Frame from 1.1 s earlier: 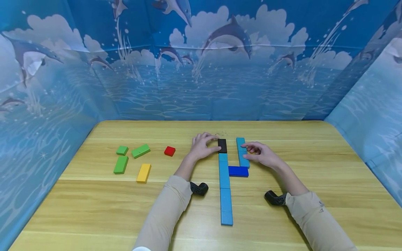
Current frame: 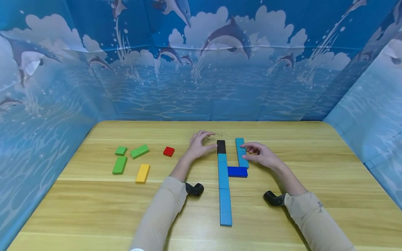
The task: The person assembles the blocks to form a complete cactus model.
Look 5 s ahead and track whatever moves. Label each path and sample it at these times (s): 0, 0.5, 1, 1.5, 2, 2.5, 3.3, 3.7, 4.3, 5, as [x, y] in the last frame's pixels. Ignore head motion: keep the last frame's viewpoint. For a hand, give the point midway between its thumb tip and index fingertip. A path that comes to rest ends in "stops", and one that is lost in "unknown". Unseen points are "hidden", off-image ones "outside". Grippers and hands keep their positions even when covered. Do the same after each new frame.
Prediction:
yellow rectangular block: [143, 174] [143, 174] [143, 174] [143, 174] [143, 174] [155, 160] [203, 135] [209, 131] [213, 132] [219, 132]
left hand: [222, 140] [200, 144] [163, 161] [152, 171] [150, 173] [162, 160] [209, 134] [215, 132] [220, 131] [227, 137]

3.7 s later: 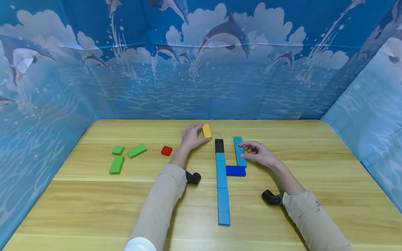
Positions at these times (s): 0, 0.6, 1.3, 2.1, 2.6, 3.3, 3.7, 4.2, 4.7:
yellow rectangular block: [207, 130] [211, 131] [218, 132] stops
left hand: [214, 131] [218, 130] [225, 136] [226, 137] [227, 138] [226, 137] [210, 133] [178, 146] [173, 153]

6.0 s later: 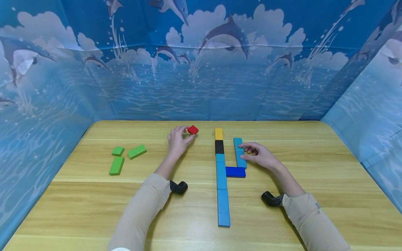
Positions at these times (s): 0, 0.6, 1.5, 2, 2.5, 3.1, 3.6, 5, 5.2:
small red square block: [193, 130] [206, 127] [210, 126] [213, 126] [218, 125] stops
left hand: [198, 132] [211, 128] [217, 127] [222, 126] [225, 127] [226, 127] [225, 127] [176, 133] [162, 139]

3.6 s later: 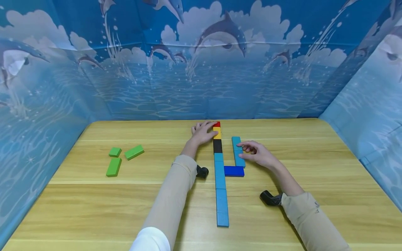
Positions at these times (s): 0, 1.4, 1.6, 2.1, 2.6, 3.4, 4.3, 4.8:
green rectangular block: [134, 152] [134, 152] [134, 152] [134, 152] [133, 153] [163, 147] [204, 153] [205, 153]
left hand: [223, 126] [173, 133] [159, 139] [140, 150] [138, 153] [167, 149] [207, 154] [209, 154]

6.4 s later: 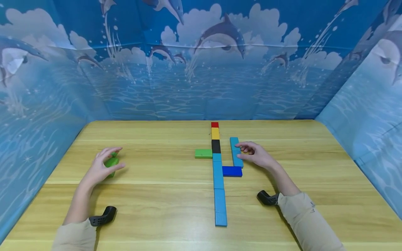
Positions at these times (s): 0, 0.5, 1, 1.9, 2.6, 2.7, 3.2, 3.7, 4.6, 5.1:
green rectangular block: [111, 164] [111, 164] [111, 167] [130, 157] [180, 141] [185, 140] [195, 140] stops
left hand: [130, 156] [118, 164] [115, 166] [136, 157] [186, 140] [191, 140] [200, 140] stops

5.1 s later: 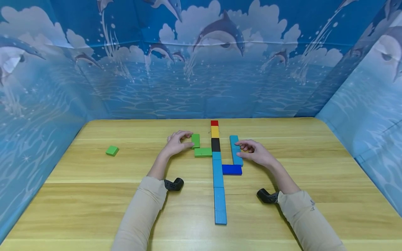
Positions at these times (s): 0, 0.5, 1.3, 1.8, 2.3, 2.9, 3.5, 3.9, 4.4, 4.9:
small green square block: [112, 151] [112, 151] [112, 151] [112, 151] [112, 151] [112, 150] [117, 146] [149, 133] [175, 129] [187, 129]
left hand: [200, 138] [200, 139] [194, 136] [153, 136] [122, 147] [117, 152] [123, 147] [154, 135] [180, 130] [192, 129]

